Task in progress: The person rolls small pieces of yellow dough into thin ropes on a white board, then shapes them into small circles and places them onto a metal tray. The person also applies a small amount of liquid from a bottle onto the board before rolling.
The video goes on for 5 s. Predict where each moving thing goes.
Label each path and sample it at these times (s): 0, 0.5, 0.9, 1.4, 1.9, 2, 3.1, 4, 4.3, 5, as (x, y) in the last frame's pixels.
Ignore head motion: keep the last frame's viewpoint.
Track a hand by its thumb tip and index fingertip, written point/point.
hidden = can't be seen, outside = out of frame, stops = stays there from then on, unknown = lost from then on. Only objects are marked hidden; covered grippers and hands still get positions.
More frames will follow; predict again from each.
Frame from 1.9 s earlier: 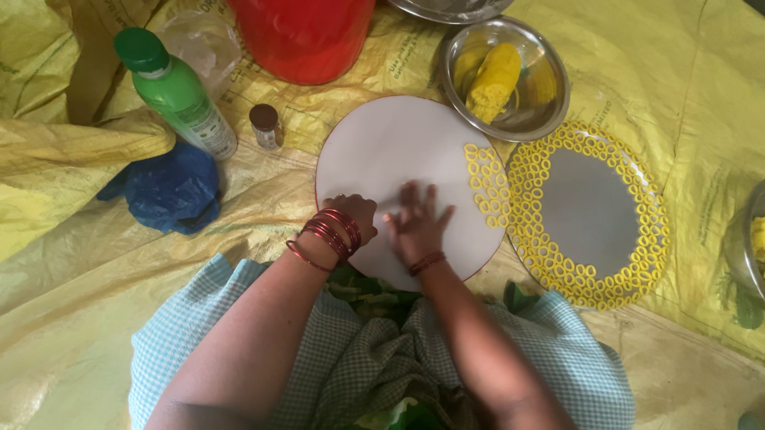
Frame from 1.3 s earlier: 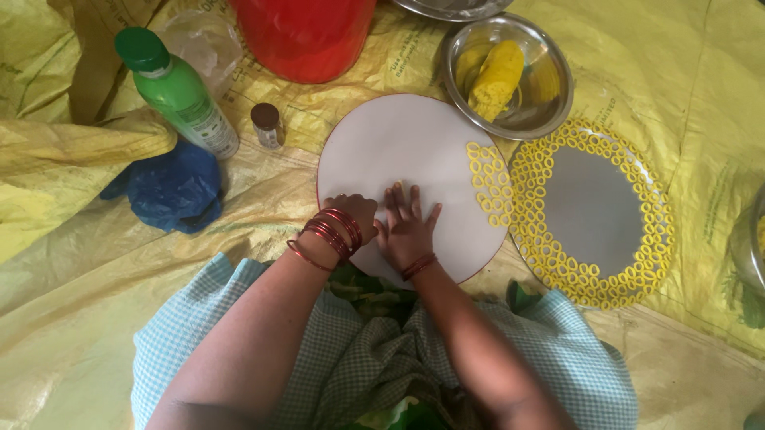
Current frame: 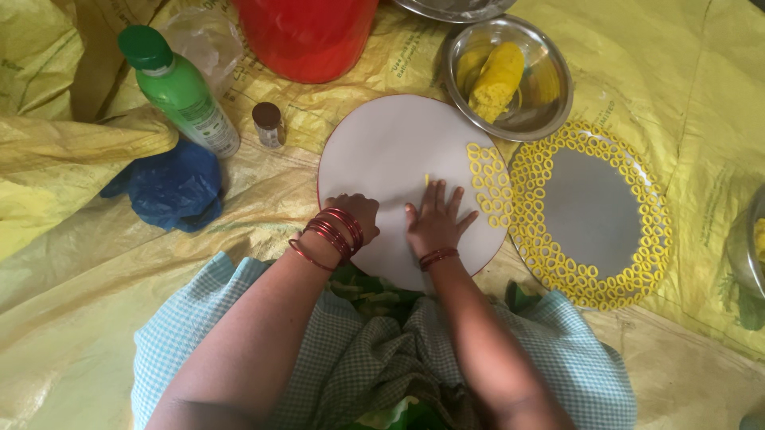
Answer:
thin yellow dough rope: (427, 180) (432, 183) (420, 180) (419, 178) (418, 178) (429, 181) (436, 179) (409, 175) (435, 176) (387, 196)
right hand: (407, 203)/(433, 179) (413, 201)/(441, 179) (398, 211)/(424, 184) (395, 210)/(420, 183) (394, 210)/(421, 183) (407, 204)/(435, 181) (414, 198)/(442, 178) (381, 216)/(404, 186) (410, 201)/(439, 180) (402, 206)/(412, 196)

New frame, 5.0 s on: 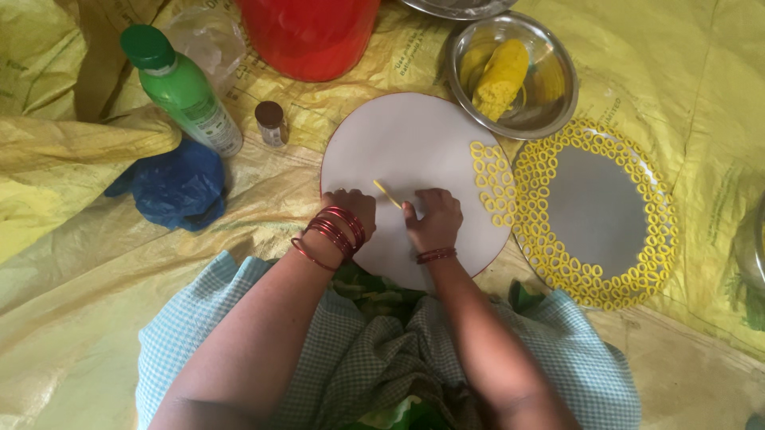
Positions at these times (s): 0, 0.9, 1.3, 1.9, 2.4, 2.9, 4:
thin yellow dough rope: (390, 196) (388, 195) (410, 213) (406, 191) (422, 185) stops
right hand: (405, 205)/(415, 196) (397, 208)/(399, 204) (420, 208)/(423, 209) (430, 192)/(435, 180) (402, 216)/(431, 186) (396, 215)/(427, 186) (403, 205)/(432, 180)

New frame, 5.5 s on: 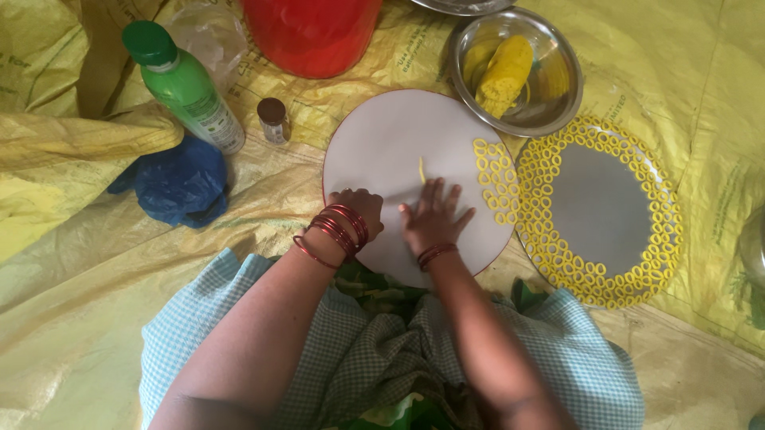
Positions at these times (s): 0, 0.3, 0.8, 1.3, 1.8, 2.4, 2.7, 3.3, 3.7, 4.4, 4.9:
thin yellow dough rope: (423, 174) (406, 174) (410, 175) (413, 192) (394, 190) (399, 181) (411, 175) (409, 175) (429, 173) stops
right hand: (403, 207)/(432, 180) (381, 220)/(404, 185) (382, 221)/(409, 188) (391, 241)/(414, 204) (374, 240)/(393, 201) (379, 223)/(400, 188) (391, 211)/(414, 179) (384, 218)/(406, 183) (406, 202)/(434, 176) (403, 203)/(432, 177) (408, 199)/(437, 175)

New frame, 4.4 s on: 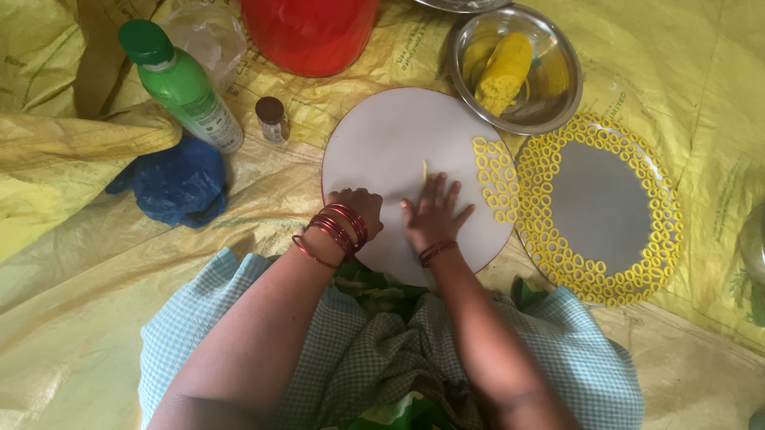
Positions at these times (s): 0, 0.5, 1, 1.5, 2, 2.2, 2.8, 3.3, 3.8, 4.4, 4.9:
thin yellow dough rope: (424, 174) (429, 173) (405, 172) (394, 172) (406, 169) (416, 168) (420, 167) (418, 162) (419, 172) (409, 186) (411, 187)
right hand: (404, 201)/(434, 175) (409, 198)/(438, 174) (390, 214)/(406, 184) (380, 221)/(389, 190) (382, 215)/(402, 182) (393, 211)/(415, 183) (396, 204)/(419, 176) (394, 204)/(415, 175) (387, 213)/(418, 184) (361, 246)/(378, 214) (409, 198)/(416, 185)

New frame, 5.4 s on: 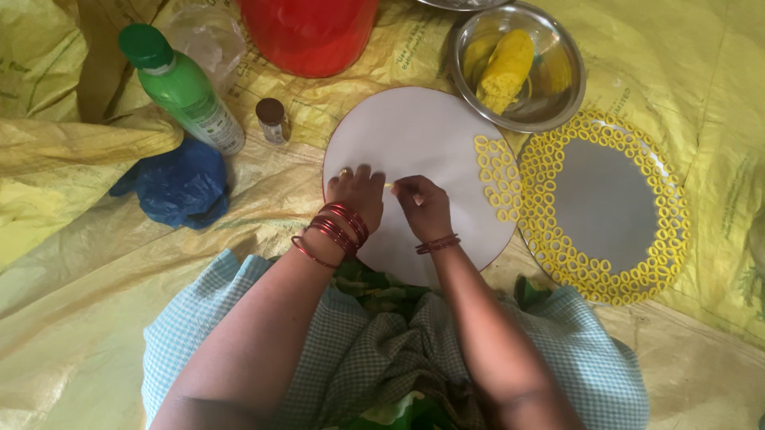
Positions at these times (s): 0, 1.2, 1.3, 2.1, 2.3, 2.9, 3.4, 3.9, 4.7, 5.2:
thin yellow dough rope: (391, 186) (391, 196) (395, 195) hidden hidden hidden hidden hidden (436, 181) (431, 180)
left hand: (374, 201)/(377, 183) (392, 182)/(390, 180) (390, 181)/(389, 179) (365, 202)/(359, 199) (363, 194)/(356, 192) (371, 201)/(359, 197) (364, 198)/(358, 193) (367, 200)/(358, 202) (376, 205)/(357, 205) (378, 207)/(356, 206)
right hand: (399, 190)/(399, 186) (403, 187)/(395, 187) (405, 187)/(397, 188) (380, 221)/(396, 188) (368, 230)/(398, 197) (378, 220)/(401, 188) (368, 223)/(390, 186) (370, 220)/(387, 183) (417, 188)/(450, 167) (410, 193)/(441, 168)

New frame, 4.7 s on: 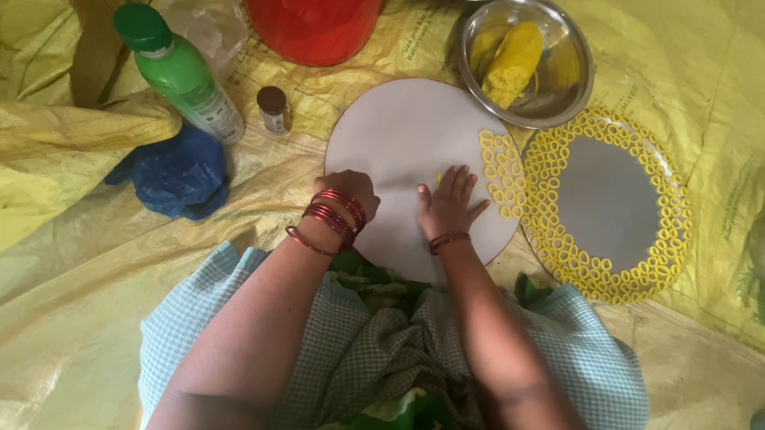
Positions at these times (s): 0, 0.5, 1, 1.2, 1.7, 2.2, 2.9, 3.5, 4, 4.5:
right hand: (419, 185)/(453, 164) (411, 189)/(444, 165) (397, 195)/(424, 170) (413, 189)/(448, 166) (423, 185)/(457, 166) (424, 185)/(460, 164) (402, 197)/(432, 167) (393, 195)/(424, 169) (405, 190)/(435, 165) (413, 187)/(445, 165)

